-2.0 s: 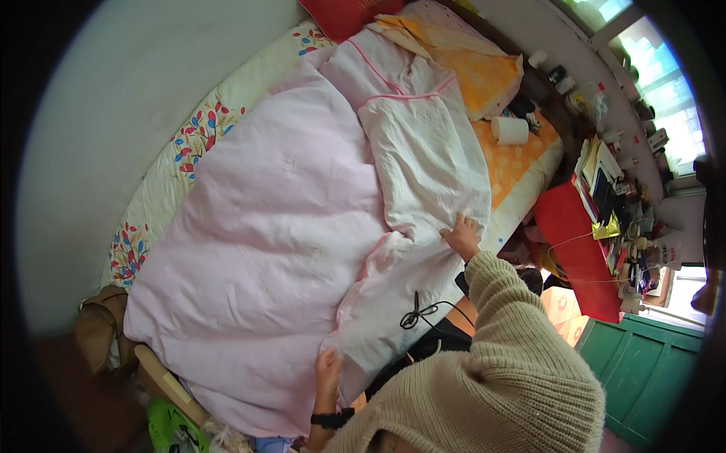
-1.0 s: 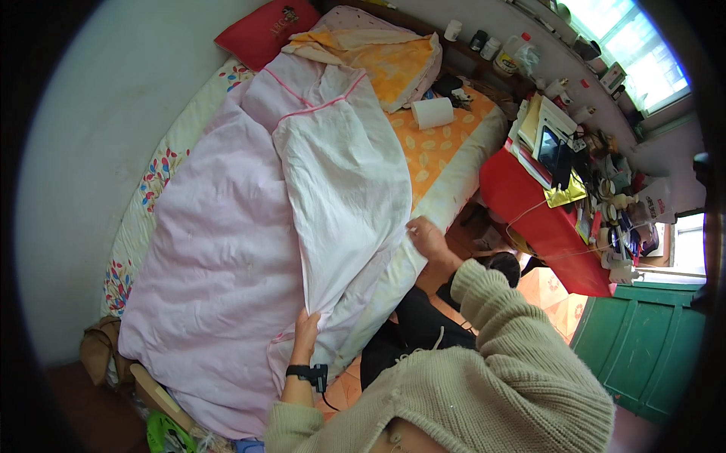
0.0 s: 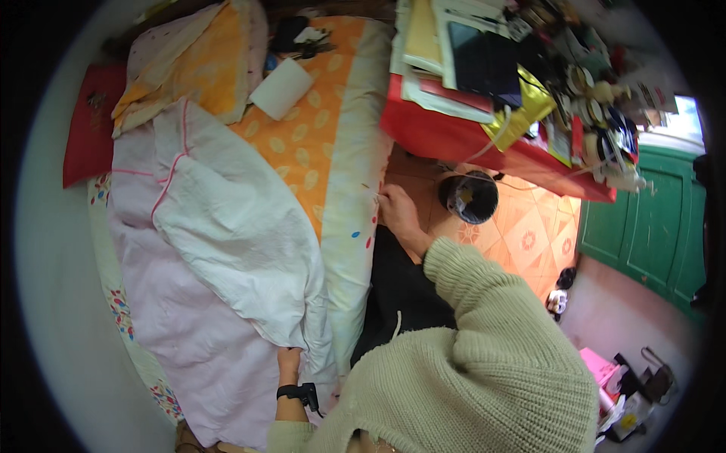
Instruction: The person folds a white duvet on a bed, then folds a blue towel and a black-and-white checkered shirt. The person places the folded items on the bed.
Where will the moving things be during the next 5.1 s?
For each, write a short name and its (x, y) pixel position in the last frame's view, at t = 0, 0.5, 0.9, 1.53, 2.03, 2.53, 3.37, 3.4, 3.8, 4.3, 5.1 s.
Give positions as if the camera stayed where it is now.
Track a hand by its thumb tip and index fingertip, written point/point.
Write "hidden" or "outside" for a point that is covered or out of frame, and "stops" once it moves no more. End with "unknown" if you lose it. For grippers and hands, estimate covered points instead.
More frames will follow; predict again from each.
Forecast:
pale pink and white duvet: (221, 266) (207, 280) (219, 294) (215, 219) stops
orange and white pillow towel: (195, 66) (195, 66) (195, 66) (195, 66) (183, 83) (182, 71) (215, 60) (220, 58) (234, 55) (212, 56) (190, 69)
left hand: (301, 346)/(299, 341) (275, 326)/(265, 322) (323, 332)/(321, 313) (247, 256)/(240, 246) (165, 221)/(159, 237) (170, 225)/(162, 240) stops
right hand: (381, 196)/(383, 194) (465, 194)/(467, 185) (244, 184)/(235, 176) (186, 88)/(183, 81) (141, 79)/(143, 67) (124, 42)/(125, 39) (241, 17)/(250, 0) (247, 14)/outside outside (246, 98)/(235, 91) (162, 50)/(164, 33)

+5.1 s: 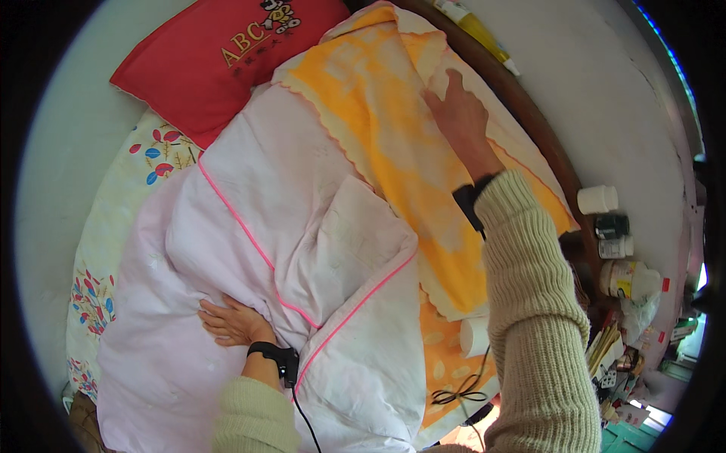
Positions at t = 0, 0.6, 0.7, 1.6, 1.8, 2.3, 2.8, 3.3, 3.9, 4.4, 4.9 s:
pale pink and white duvet: (261, 283) (261, 283) (261, 283) (261, 283) (234, 314) (254, 341) (249, 375) (266, 411) (297, 416) (283, 430) (291, 422)
orange and white pillow towel: (420, 153) (412, 137) (418, 137) (430, 172) stops
left hand: (223, 296)/(202, 302) (227, 301)/(204, 307) (231, 299)/(207, 305) (236, 295)/(210, 301) (234, 297)/(210, 304) (236, 296)/(216, 300) (278, 376)/(275, 361) (190, 418)/(190, 418) outside outside outside/(205, 452)
right hand: (432, 93)/(454, 77) outside outside (264, 131)/(247, 101) (236, 172)/(220, 164) (255, 377)/(249, 374) (362, 444)/(383, 442) outside outside outside outside

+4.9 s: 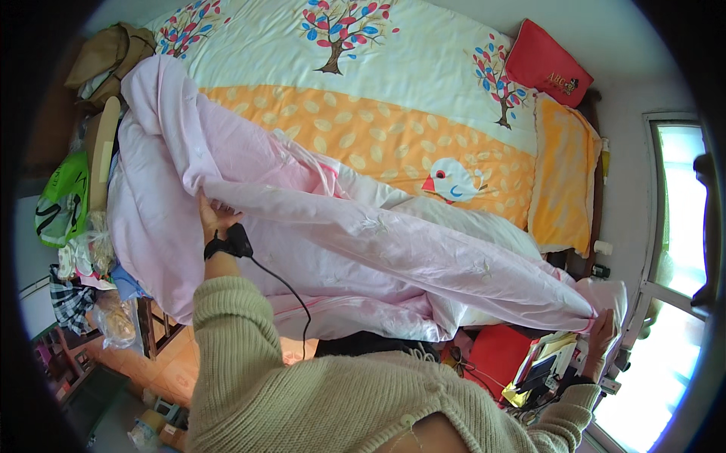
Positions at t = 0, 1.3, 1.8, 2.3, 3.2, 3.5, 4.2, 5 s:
pale pink and white duvet: (329, 238) (298, 247) (332, 245) (400, 129) (503, 230) (393, 182) (358, 181) (306, 200)
left hand: (202, 186)/(219, 187) (175, 218)/(164, 223) (171, 201)/(170, 205) unknown
right hand: (606, 310)/(603, 319) (530, 276)/(543, 276) (490, 277)/(479, 272) (660, 151)/(668, 141) (647, 250)/(646, 247) (535, 260)/(539, 256) (305, 286)/(288, 244) (361, 368)/(350, 328)

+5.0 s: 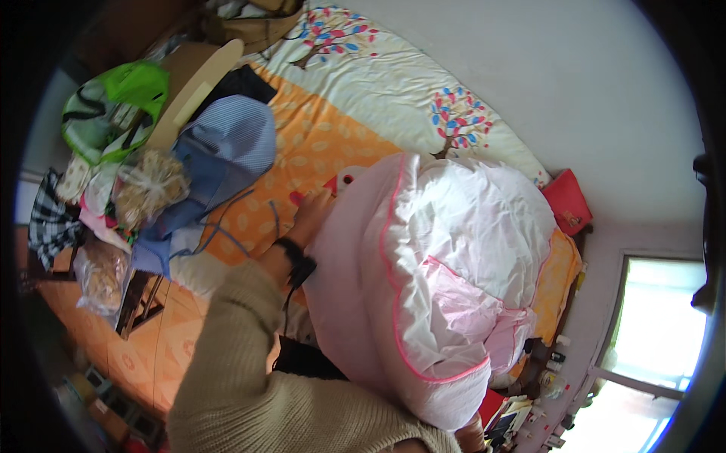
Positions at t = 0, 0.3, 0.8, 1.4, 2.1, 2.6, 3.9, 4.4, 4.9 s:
pale pink and white duvet: (437, 272) (462, 274) (400, 190) (335, 223) (345, 229) (355, 243) (470, 289) (467, 288) (460, 269)
left hand: (333, 195)/(332, 202) (408, 190)/(402, 185) outside (196, 226)/(196, 209) (222, 262)/(211, 227) (147, 249)/(140, 227) (450, 365)/(452, 357) (425, 352)/(423, 344) (453, 296)/(454, 290)
right hand: (475, 385)/(450, 364) (464, 367)/(448, 345) (329, 338)/(303, 275) (314, 317)/(307, 303) (370, 351)/(372, 346) (366, 356)/(363, 350) (504, 365)/(503, 361) (507, 372)/(514, 377) (502, 315)/(510, 310)

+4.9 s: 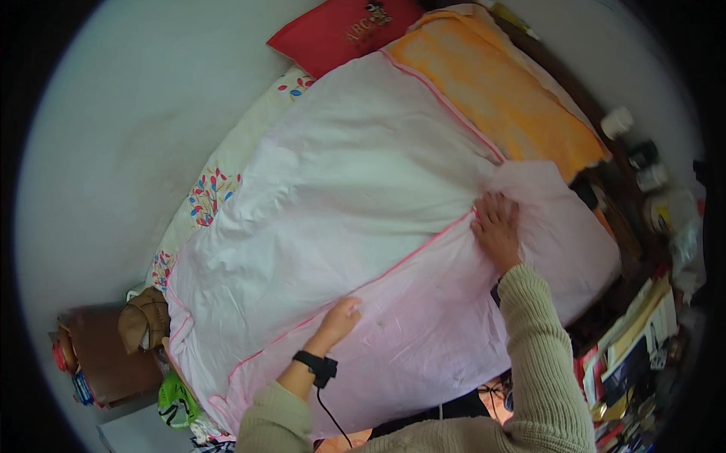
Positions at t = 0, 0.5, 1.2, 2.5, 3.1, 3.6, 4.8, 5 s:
pale pink and white duvet: (374, 249) (363, 223) (325, 243) (353, 332) (326, 353) (291, 380) (243, 394) (248, 393)
left hand: (358, 313)/(359, 301) (351, 241)/(306, 235) (361, 241)/(314, 234) (286, 288)/(289, 265) (377, 422)/(373, 418) (306, 412)/(303, 405) (239, 415)/(229, 411) (248, 419)/(236, 414)
right hand: (476, 222)/(480, 199) (454, 171)/(454, 163) (389, 82)/(403, 68) (621, 320)/(622, 310) (615, 212)/(613, 202) (404, 308)/(395, 298) (214, 325)/(196, 311) (222, 323)/(204, 308)

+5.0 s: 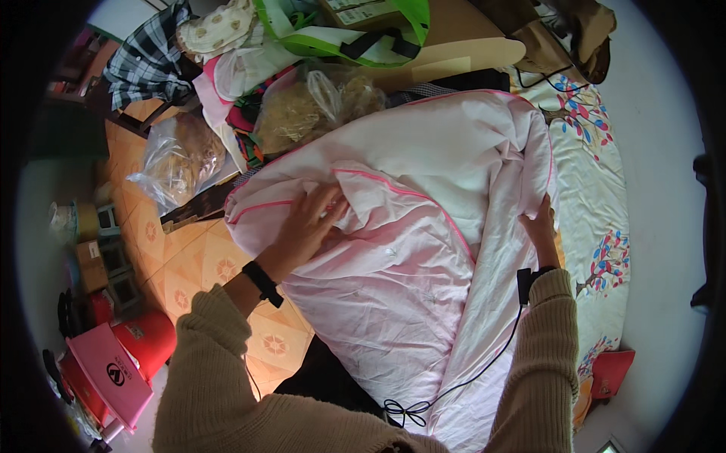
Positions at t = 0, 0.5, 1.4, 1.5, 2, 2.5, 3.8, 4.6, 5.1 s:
pale pink and white duvet: (408, 249) (418, 254) (399, 270) (401, 266) (410, 285) (427, 306) (490, 425) (443, 346) (467, 401)
left hand: (330, 226)/(338, 199) (320, 149)/(330, 142) (273, 210)/(266, 190) (273, 202)/(268, 183) (239, 193)/(246, 179) (238, 202)/(252, 204) (427, 407)/(430, 405) (407, 424)/(427, 421) (409, 405)/(418, 400)
right hand: (522, 216)/(548, 193) (554, 204)/(555, 195) (361, 337)/(364, 314) (396, 357)/(409, 333) (434, 383)/(443, 366) (385, 386)/(397, 371) outside outside outside

